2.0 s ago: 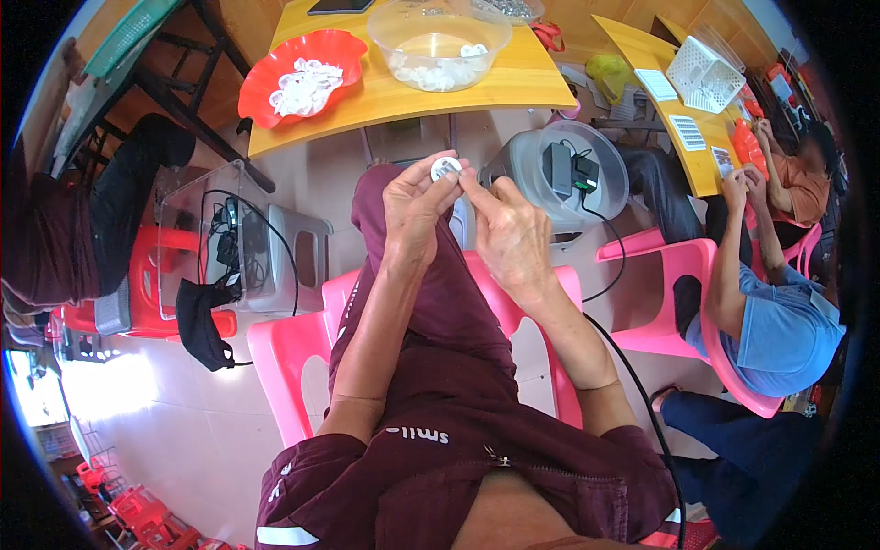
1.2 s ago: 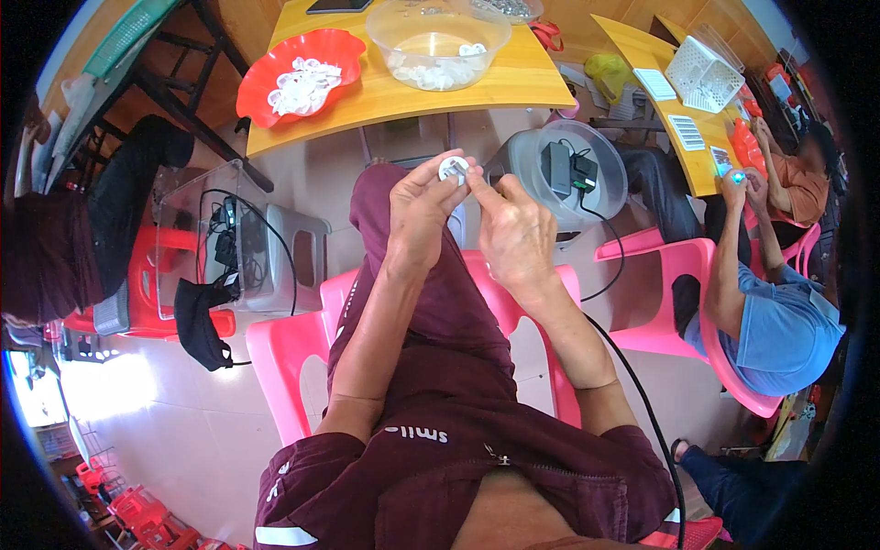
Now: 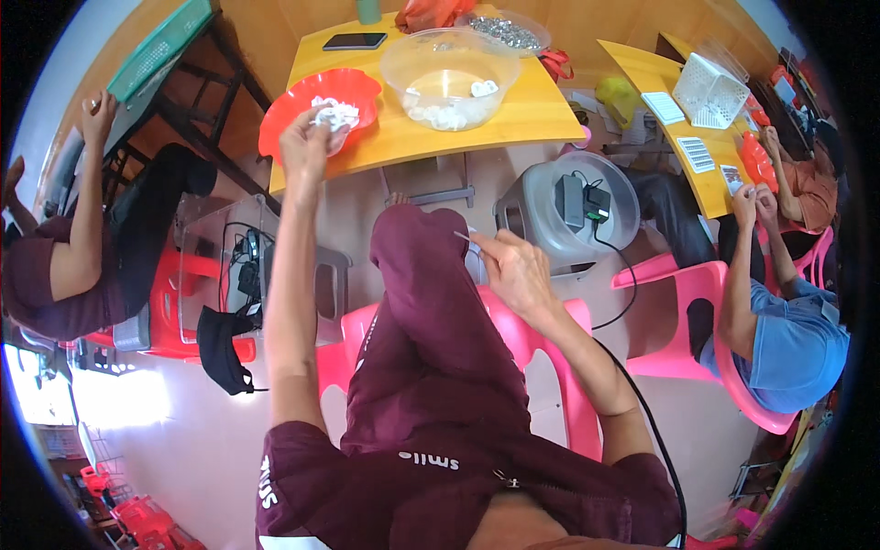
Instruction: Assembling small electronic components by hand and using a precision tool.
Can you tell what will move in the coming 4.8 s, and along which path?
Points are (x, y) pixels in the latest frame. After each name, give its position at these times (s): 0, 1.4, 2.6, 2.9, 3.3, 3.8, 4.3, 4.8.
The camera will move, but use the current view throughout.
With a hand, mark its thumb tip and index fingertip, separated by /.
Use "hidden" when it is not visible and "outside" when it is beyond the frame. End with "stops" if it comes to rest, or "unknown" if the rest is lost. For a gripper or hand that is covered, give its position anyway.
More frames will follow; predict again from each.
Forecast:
small yellow-handled screwdriver: (473, 241) (477, 252) (518, 251) (518, 249) (513, 231) (517, 245) (512, 243) (503, 242)
round white plastic component: hidden (456, 98) (490, 231) (492, 232) (487, 222) (485, 217) (482, 219) (476, 220)
left hand: (328, 120)/(332, 106) (458, 97)/(455, 90) (482, 228)/(489, 215) (473, 224)/(488, 217) (472, 222)/(482, 207) (476, 227)/(477, 202) (466, 220)/(474, 202) (460, 221)/(470, 205)
right hand: (489, 250)/(476, 236) (490, 266)/(480, 248) (489, 249)/(496, 215) (492, 250)/(498, 214) (508, 241)/(507, 210) (509, 238)/(502, 214) (503, 242)/(496, 220) (501, 248)/(488, 227)

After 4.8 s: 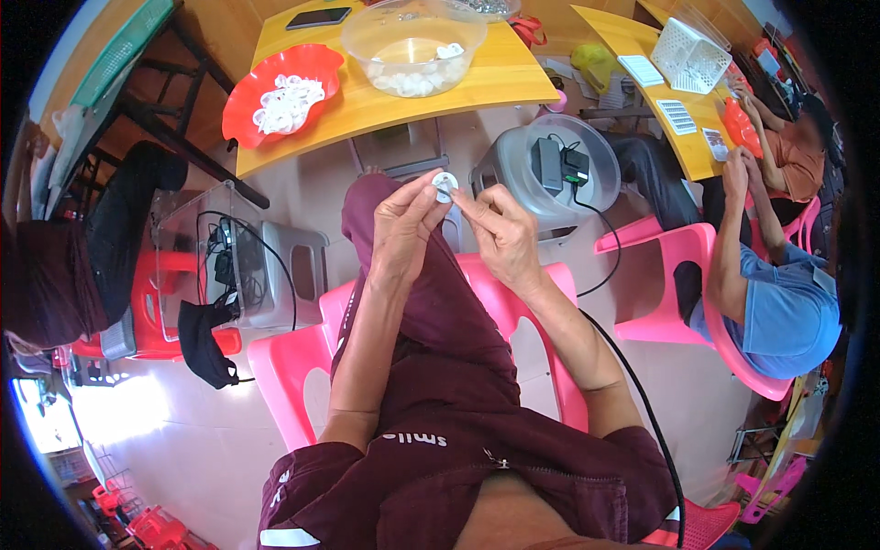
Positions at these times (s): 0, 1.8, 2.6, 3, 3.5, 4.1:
left hand: (427, 187)/(437, 171) (426, 187)/(436, 172) (429, 189)/(437, 171) (434, 187)/(446, 168) (444, 196)/(440, 172) (443, 195)/(437, 177)

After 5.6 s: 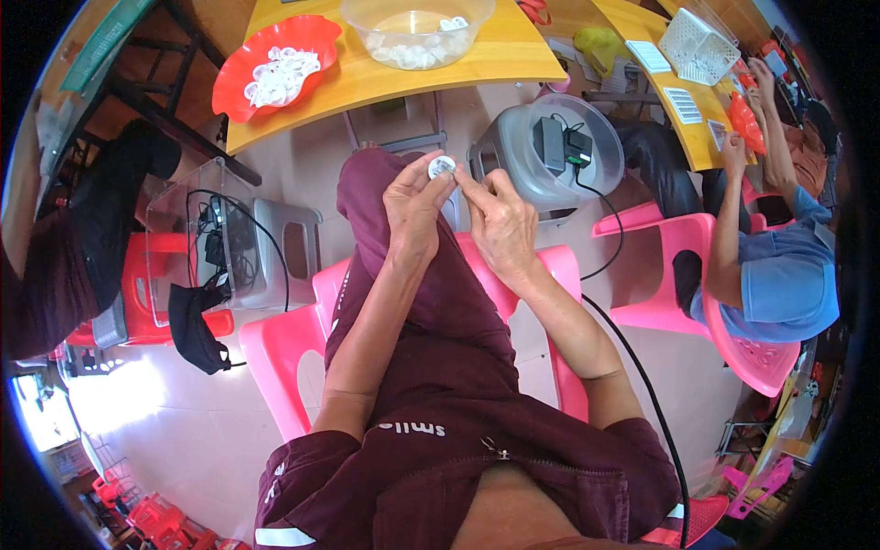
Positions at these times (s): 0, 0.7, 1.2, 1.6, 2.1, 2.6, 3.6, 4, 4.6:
small yellow-handled screwdriver: (481, 188) (482, 192) (479, 196) (480, 198) (493, 188) (486, 191) (459, 188) (452, 189) (447, 202)
left hand: (446, 173)/(441, 152) (445, 173)/(440, 155) (442, 172)/(440, 154) (445, 172)/(441, 153) (424, 167)/(440, 156) (431, 168)/(446, 158) (246, 72)/(246, 60) (331, 13)/(332, 6) (466, 36)/(461, 23)
right hand: (472, 193)/(458, 172) (471, 196)/(457, 172) (472, 200)/(457, 171) (470, 199)/(461, 169) (482, 195)/(471, 167) (476, 196)/(468, 172) (467, 198)/(462, 184) (466, 202)/(462, 188) (463, 217)/(456, 198)

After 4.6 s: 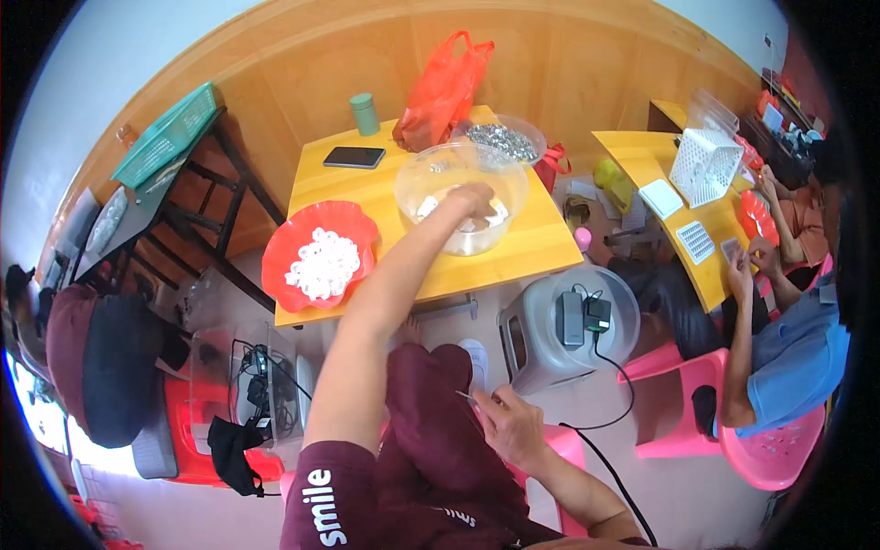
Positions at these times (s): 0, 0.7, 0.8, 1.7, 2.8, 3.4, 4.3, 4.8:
small yellow-handled screwdriver: (470, 397) (468, 397) (468, 396) (503, 400) (520, 417) (505, 399) (508, 406) (511, 407)
round white plastic component: hidden hidden hidden (478, 389) (485, 387) (479, 383) (469, 380) (466, 374)
left hand: (493, 219)/(488, 201) (467, 234)/(470, 224) (468, 227)/(467, 221) (479, 388)/(474, 376) (469, 391)/(481, 366) (462, 385)/(475, 364) (456, 376)/(468, 363) (450, 370)/(463, 358)
right hand: (484, 409)/(478, 395) (478, 406)/(476, 394) (477, 406)/(475, 394) (478, 408)/(484, 374) (506, 405)/(504, 387) (501, 403)/(492, 388) (503, 410)/(484, 393) (503, 410)/(487, 392)

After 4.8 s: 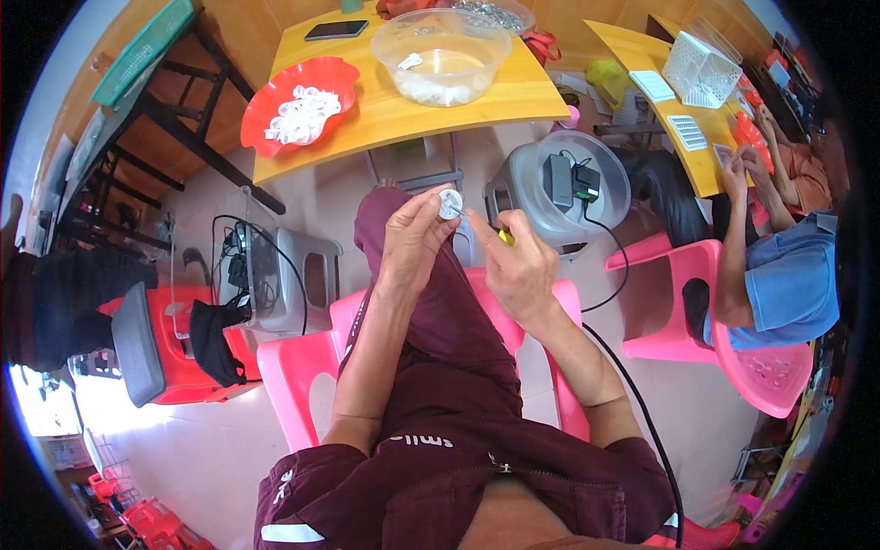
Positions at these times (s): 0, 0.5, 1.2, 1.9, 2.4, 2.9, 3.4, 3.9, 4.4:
left hand: (433, 197)/(446, 187) (434, 195)/(449, 182) (446, 200)/(458, 181) (460, 209)/(454, 185) (463, 208)/(458, 186) (459, 209)/(454, 185) (462, 206)/(460, 190) stops

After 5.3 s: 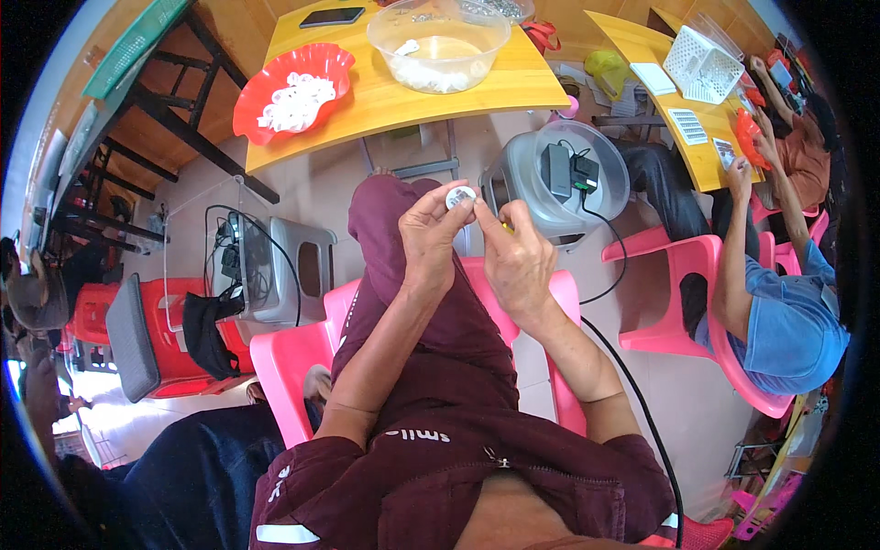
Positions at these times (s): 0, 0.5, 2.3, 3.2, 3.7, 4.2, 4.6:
small yellow-handled screwdriver: (505, 225) (480, 200) (457, 225) (463, 211) (501, 221) stops
round white plastic component: hidden hidden hidden (426, 87) (437, 179) (467, 194) (457, 188)
left hand: (466, 201)/(461, 180) (441, 195)/(451, 176) (412, 69)/(414, 53) (407, 80)/(422, 73) (419, 174)/(432, 163) (453, 186)/(470, 174) (444, 184)/(461, 170)
right hand: (491, 226)/(483, 205) (495, 224)/(488, 202) (468, 239)/(465, 222) (475, 225)/(469, 212) (489, 214)/(489, 190) stops

